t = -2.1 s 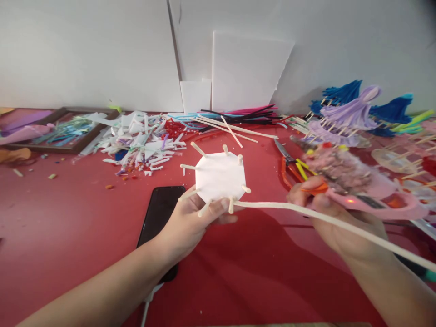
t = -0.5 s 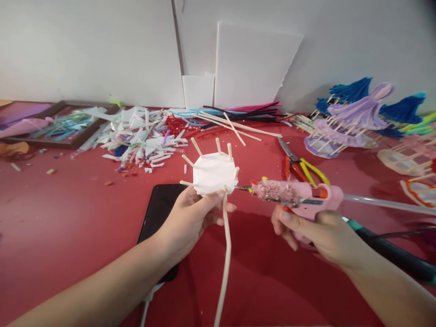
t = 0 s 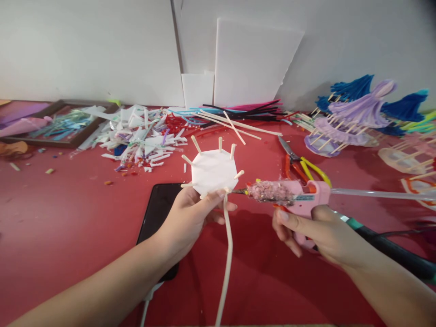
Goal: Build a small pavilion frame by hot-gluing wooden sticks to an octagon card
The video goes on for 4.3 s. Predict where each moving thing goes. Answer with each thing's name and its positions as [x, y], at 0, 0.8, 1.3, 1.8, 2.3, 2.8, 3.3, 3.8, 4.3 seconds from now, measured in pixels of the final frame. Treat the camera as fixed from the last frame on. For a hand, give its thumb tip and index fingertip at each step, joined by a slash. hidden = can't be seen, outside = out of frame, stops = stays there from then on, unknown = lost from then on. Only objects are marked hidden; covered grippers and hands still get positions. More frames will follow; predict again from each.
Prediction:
white octagon card with wooden sticks: [214, 173] [214, 172] [214, 172] [215, 173] [214, 173] [216, 175] [216, 177] [219, 175] [231, 187]
pink hot glue gun: [296, 198] [298, 200] [301, 200] [304, 199] [305, 198] [294, 174] [280, 170] [283, 173] [283, 173]
long cream pipe cleaner: [229, 259] [230, 258] [230, 259] [231, 259] [230, 259] [245, 256] [246, 265] [259, 263] [271, 213]
short wooden stick: [239, 174] [241, 176] [241, 176] [242, 178] [241, 177] [239, 174] [240, 175] [248, 179] [261, 196]
left hand: [226, 191]/[229, 192] [228, 190]/[228, 191] [227, 190]/[228, 189] [228, 191]/[228, 190] [228, 193]/[229, 196] [227, 192]/[226, 187] [226, 193]/[225, 192] [232, 192]/[230, 182] [243, 206]/[241, 196]
right hand: [273, 213]/[284, 239] [274, 211]/[291, 242] [277, 209]/[293, 240] [278, 208]/[293, 239] [278, 207]/[293, 238] [281, 185]/[291, 192] [281, 178]/[292, 173] [250, 224]/[250, 217] [269, 213]/[269, 216]

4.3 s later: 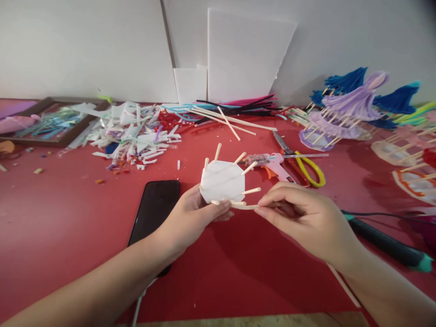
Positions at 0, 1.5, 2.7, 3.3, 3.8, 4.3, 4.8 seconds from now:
white octagon card with wooden sticks: [223, 183] [233, 196] [220, 183] [225, 184] [224, 184] [223, 182] [217, 180]
long cream pipe cleaner: [262, 208] [253, 218] [251, 204] [258, 202] [262, 200] [265, 185] [268, 187]
short wooden stick: [252, 191] [261, 216] [247, 201] [254, 201] [256, 198] [247, 208] [246, 207]
left hand: [234, 201]/[233, 192] [241, 219]/[240, 223] [231, 200]/[232, 197] [233, 202]/[237, 198] [235, 204]/[234, 202] [232, 201]/[232, 199] [226, 196]/[229, 193]
right hand: [261, 208]/[260, 211] [262, 206]/[264, 205] [264, 219]/[248, 208] [276, 216]/[266, 213] [274, 211]/[270, 207] [274, 191]/[272, 187] [251, 224]/[253, 218]

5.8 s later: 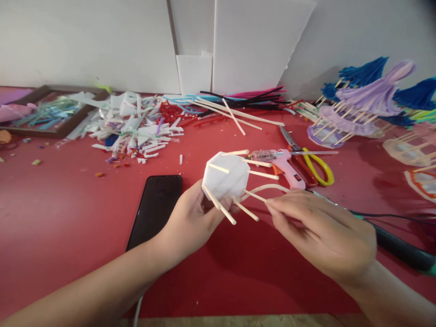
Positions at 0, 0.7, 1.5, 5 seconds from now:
white octagon card with wooden sticks: [226, 178] [235, 186] [236, 187] [228, 177]
pink hot glue gun: [281, 163] [281, 163] [281, 163] [319, 190]
long cream pipe cleaner: [276, 187] [275, 199] [275, 202] [317, 248]
short wooden stick: [257, 197] [262, 205] [265, 208] [257, 187]
left hand: [236, 200]/[235, 194] [246, 212]/[247, 195] [247, 213]/[247, 198] [237, 202]/[235, 192]
right hand: [274, 205]/[267, 208] [270, 210]/[274, 216] [268, 213]/[285, 227] [306, 203]/[314, 211]

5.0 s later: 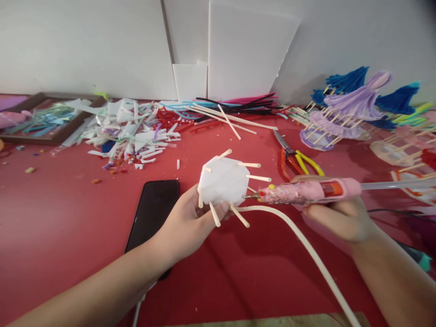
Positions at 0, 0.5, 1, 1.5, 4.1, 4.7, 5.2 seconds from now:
white octagon card with wooden sticks: [224, 182] [224, 182] [225, 182] [226, 182] [214, 176] [223, 182] [224, 181]
pink hot glue gun: [310, 193] [312, 191] [309, 191] [310, 192] [305, 167] [284, 165] [284, 165]
long cream pipe cleaner: [310, 248] [312, 251] [308, 248] [303, 248] [322, 213] [320, 254] [311, 252]
short wooden stick: [253, 191] [253, 191] [253, 191] [253, 191] [253, 191] [253, 191] [284, 186]
left hand: [233, 205]/[232, 196] [233, 207]/[231, 194] [234, 207]/[233, 192] [235, 209]/[235, 192] [222, 195]/[223, 193] [234, 202]/[229, 202] [232, 200]/[230, 195]
right hand: [300, 205]/[307, 212] [301, 204]/[290, 204] [300, 203]/[296, 209] [300, 204]/[287, 202] [289, 180]/[291, 181] [271, 184]/[278, 186] [285, 185]/[284, 177]

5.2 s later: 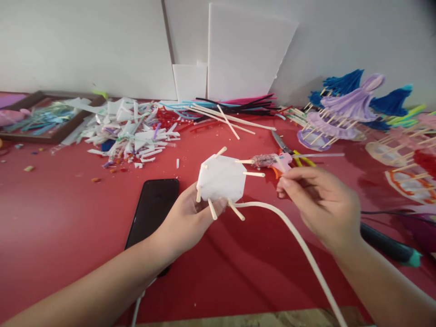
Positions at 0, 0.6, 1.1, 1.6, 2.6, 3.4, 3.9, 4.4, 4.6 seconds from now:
white octagon card with wooden sticks: [222, 179] [227, 184] [228, 190] [232, 192] [235, 191] [235, 191] [234, 192] [221, 177] [221, 177]
long cream pipe cleaner: [305, 247] [312, 248] [302, 253] [304, 258] [286, 257] [289, 258] [289, 258] [301, 239] [295, 245]
short wooden stick: [281, 184] [272, 200] [264, 207] [265, 217] [261, 218] [262, 217] [261, 218] [243, 184] [247, 190]
left hand: [230, 197]/[228, 193] [237, 204]/[237, 206] [240, 209]/[245, 192] [246, 217]/[251, 200] [243, 218]/[244, 206] [246, 214]/[251, 197] [245, 212]/[252, 198] [226, 193]/[228, 187] [227, 193]/[228, 186]
right hand: [282, 183]/[281, 176] [275, 203]/[268, 198] [269, 212]/[259, 201] [271, 224]/[273, 224] [272, 224]/[267, 231] [273, 227]/[268, 230] [274, 223]/[269, 227] [277, 201]/[272, 193] [273, 200]/[262, 208]

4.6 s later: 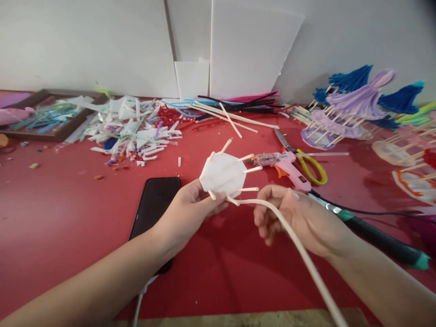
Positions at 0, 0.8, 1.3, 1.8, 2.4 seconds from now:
white octagon card with wooden sticks: [223, 175] [232, 183] [236, 188] [237, 186] [235, 183]
long cream pipe cleaner: [298, 245] [259, 209] [278, 215] [278, 211] [279, 208]
short wooden stick: [249, 189] [258, 200] [262, 210] [268, 213] [270, 211]
left hand: [229, 192]/[230, 184] [238, 202]/[240, 192] [241, 207]/[246, 194] [244, 213]/[248, 190] [240, 215]/[240, 196]
right hand: [277, 199]/[264, 207] [264, 209]/[258, 207] [261, 208]/[262, 214] stops

